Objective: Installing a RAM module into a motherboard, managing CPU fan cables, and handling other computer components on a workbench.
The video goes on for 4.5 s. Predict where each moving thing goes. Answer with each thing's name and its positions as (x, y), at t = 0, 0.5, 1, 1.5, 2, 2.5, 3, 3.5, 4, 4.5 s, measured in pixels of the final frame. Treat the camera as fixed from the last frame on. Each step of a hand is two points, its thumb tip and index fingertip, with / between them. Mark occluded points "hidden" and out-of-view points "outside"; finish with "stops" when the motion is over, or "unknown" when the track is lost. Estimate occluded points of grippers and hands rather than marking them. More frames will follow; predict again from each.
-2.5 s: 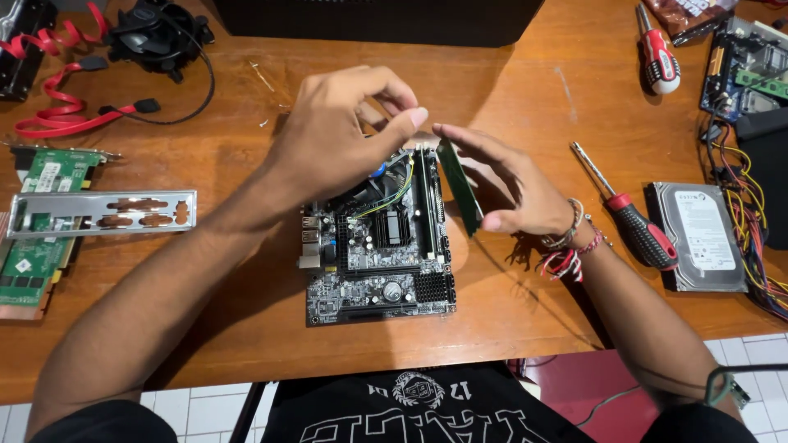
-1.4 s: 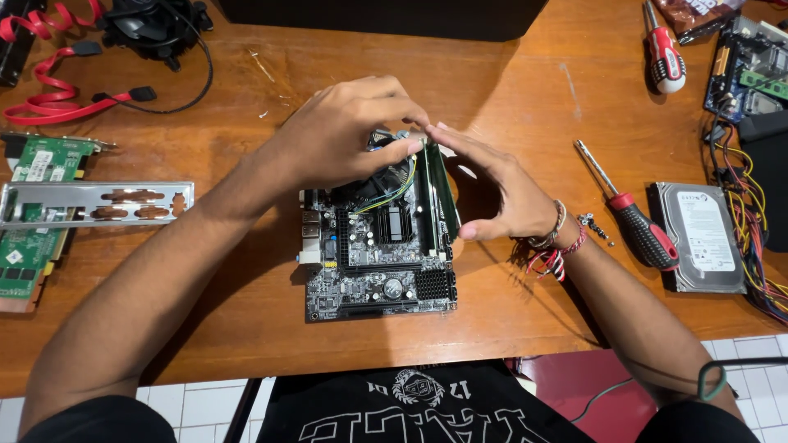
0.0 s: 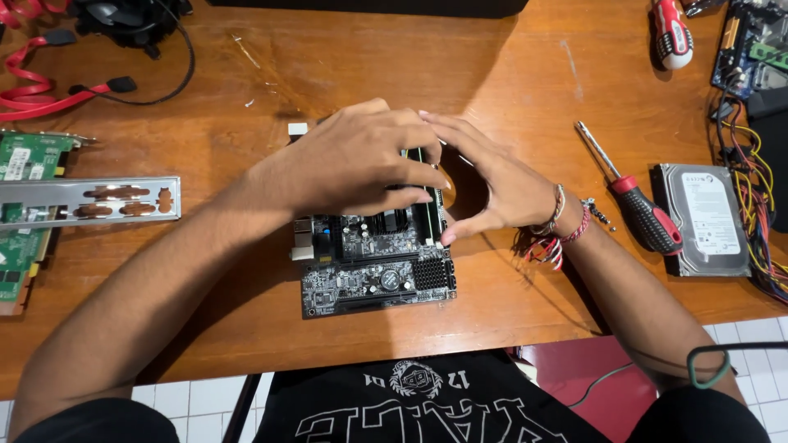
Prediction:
left hand: (423, 202)/(447, 186) (405, 187)/(440, 183) (406, 159)/(431, 137) (406, 155)/(427, 132) (420, 164)/(427, 131) (420, 164)/(428, 126) (422, 169)/(399, 144) (422, 165)/(395, 147) (427, 175)/(423, 150) (430, 168)/(398, 170)
right hand: (445, 246)/(420, 129) (480, 196)/(468, 167) (447, 266)/(447, 220) (446, 263)/(444, 224) (447, 261)/(444, 235) (444, 253)/(448, 242) (443, 257)/(441, 238) (445, 251)/(445, 238) (450, 242)/(442, 224) (449, 239)/(439, 223)

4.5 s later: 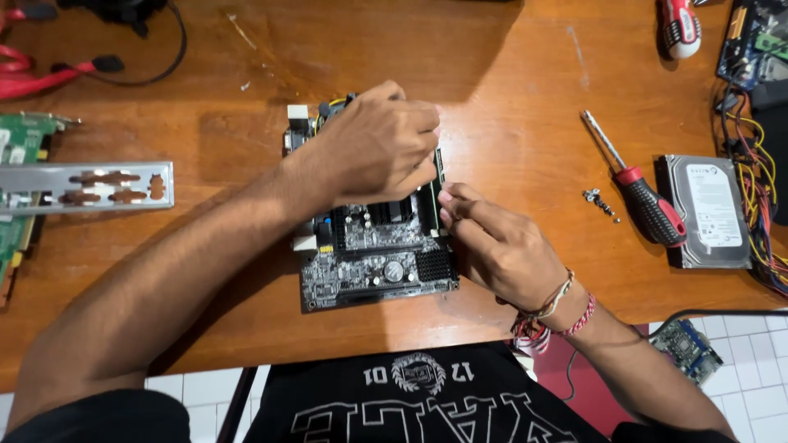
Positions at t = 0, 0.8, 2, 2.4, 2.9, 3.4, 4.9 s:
left hand: (433, 160)/(400, 161) (426, 178)/(434, 139) (435, 185)/(432, 147) (437, 187)/(433, 149) (415, 157)/(436, 113) (368, 186)/(355, 145) (334, 176)/(364, 127)
right hand: (453, 233)/(444, 216) (476, 222)/(443, 207) (453, 219)/(437, 215) (453, 220)/(441, 215) (454, 227)/(433, 210) (456, 228)/(432, 212) (415, 197)/(398, 179)

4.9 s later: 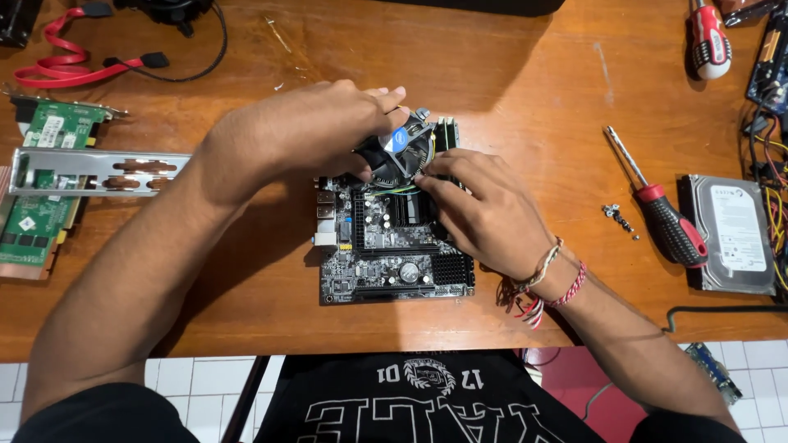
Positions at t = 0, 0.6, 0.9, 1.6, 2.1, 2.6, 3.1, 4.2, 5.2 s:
left hand: (359, 175)/(391, 130) (398, 176)/(397, 122) (408, 168)/(389, 126) (410, 193)/(386, 131) (413, 189)/(424, 110) (422, 181)/(433, 92) (418, 195)/(441, 87) (423, 196)/(420, 67) (396, 176)/(357, 125)
right hand: (437, 200)/(422, 181) (440, 206)/(421, 180) (440, 203)/(421, 179) (438, 202)/(427, 184) (435, 198)/(424, 173) (436, 198)/(426, 171) (435, 200)/(433, 172) (435, 209)/(464, 155) (443, 206)/(477, 217)

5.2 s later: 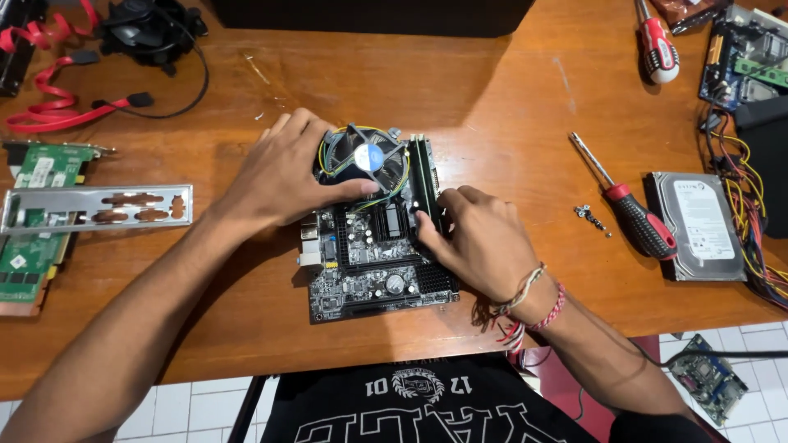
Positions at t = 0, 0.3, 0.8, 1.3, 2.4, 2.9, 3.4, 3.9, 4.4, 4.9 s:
left hand: (372, 192)/(334, 148) (354, 170)/(340, 124) (383, 202)/(391, 127) (381, 194)/(395, 143) (372, 183)/(398, 130) (387, 191)/(384, 121) (388, 199)/(364, 137) (388, 201)/(366, 138) (390, 199)/(366, 139) (313, 104)/(319, 102)
right hand: (420, 217)/(454, 226) (432, 193)/(443, 190) (407, 139)/(399, 131) (403, 137)/(405, 140) (393, 135)/(385, 130) (395, 141)/(396, 130) (393, 132)/(387, 130) (409, 132)/(386, 116) (395, 137)/(386, 131) (396, 126)/(382, 121)

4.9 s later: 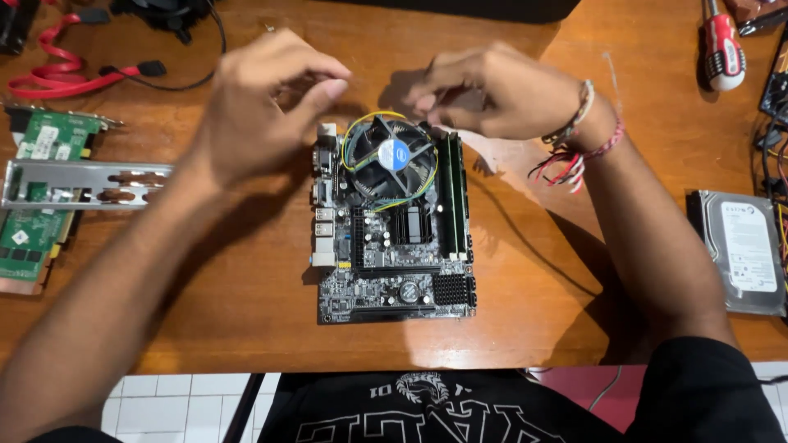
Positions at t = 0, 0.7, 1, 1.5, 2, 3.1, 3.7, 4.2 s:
left hand: (344, 92)/(350, 90) (346, 144)/(360, 126) (348, 147)/(365, 127) (354, 144)/(361, 135) (356, 145)/(355, 137) (338, 115)/(345, 124) (340, 151)/(353, 123) (354, 228)/(361, 122)
right hand: (431, 121)/(416, 114) (402, 167)/(389, 142) (400, 155)/(394, 143) (395, 147)/(395, 144) (398, 148)/(395, 145) (403, 155)/(393, 147) (411, 201)/(378, 126) (397, 215)/(372, 126)

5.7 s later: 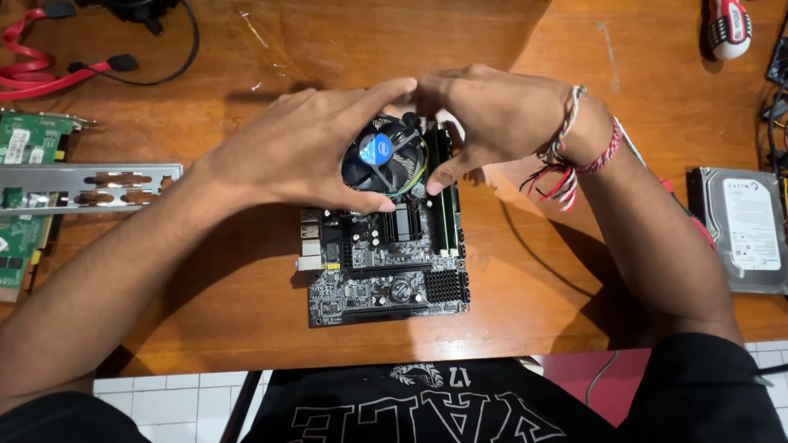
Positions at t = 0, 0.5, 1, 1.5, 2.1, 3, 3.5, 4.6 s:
left hand: (390, 211)/(410, 77) (381, 203)/(408, 105) (381, 203)/(420, 116) (378, 222)/(427, 130) (375, 219)/(424, 127) (359, 210)/(343, 79) (359, 249)/(294, 153) (350, 213)/(308, 154)
right hand: (431, 196)/(408, 112) (444, 199)/(430, 133) (444, 198)/(435, 133) (438, 201)/(432, 131) (411, 197)/(422, 117) (431, 232)/(424, 109) (444, 258)/(441, 119) (471, 265)/(470, 94)

